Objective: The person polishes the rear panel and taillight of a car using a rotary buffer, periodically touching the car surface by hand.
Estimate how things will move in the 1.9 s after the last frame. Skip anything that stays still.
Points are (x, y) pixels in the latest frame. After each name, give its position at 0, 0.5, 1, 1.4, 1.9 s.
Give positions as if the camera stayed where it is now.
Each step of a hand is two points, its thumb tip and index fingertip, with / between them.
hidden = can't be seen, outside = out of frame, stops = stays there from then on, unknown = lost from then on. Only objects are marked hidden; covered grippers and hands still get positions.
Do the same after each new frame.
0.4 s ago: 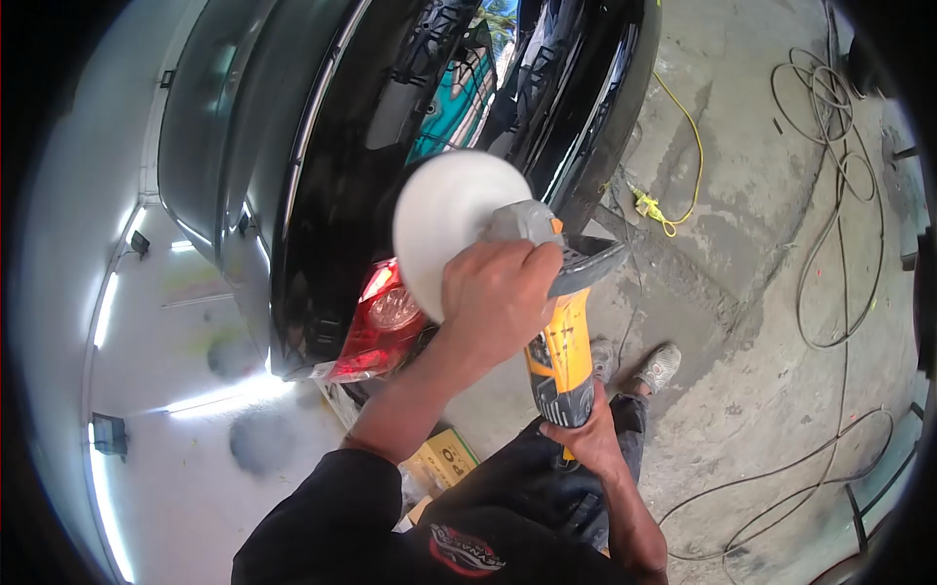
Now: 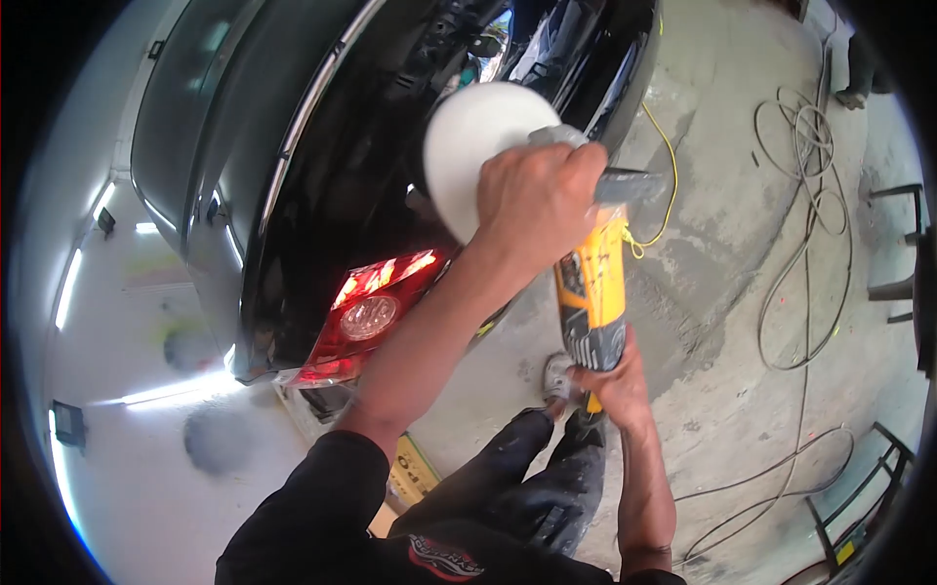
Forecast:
yellow rotary buffer with white pad: (574, 227) (530, 269) (499, 463) (429, 548) outside
left hand: (581, 192)/(586, 175) (535, 253)/(526, 232) (475, 497)/(464, 472) outside/(395, 575) outside
right hand: (571, 369)/(598, 327) (543, 418)/(570, 375) (505, 546)/(547, 518) outside/(468, 581) outside

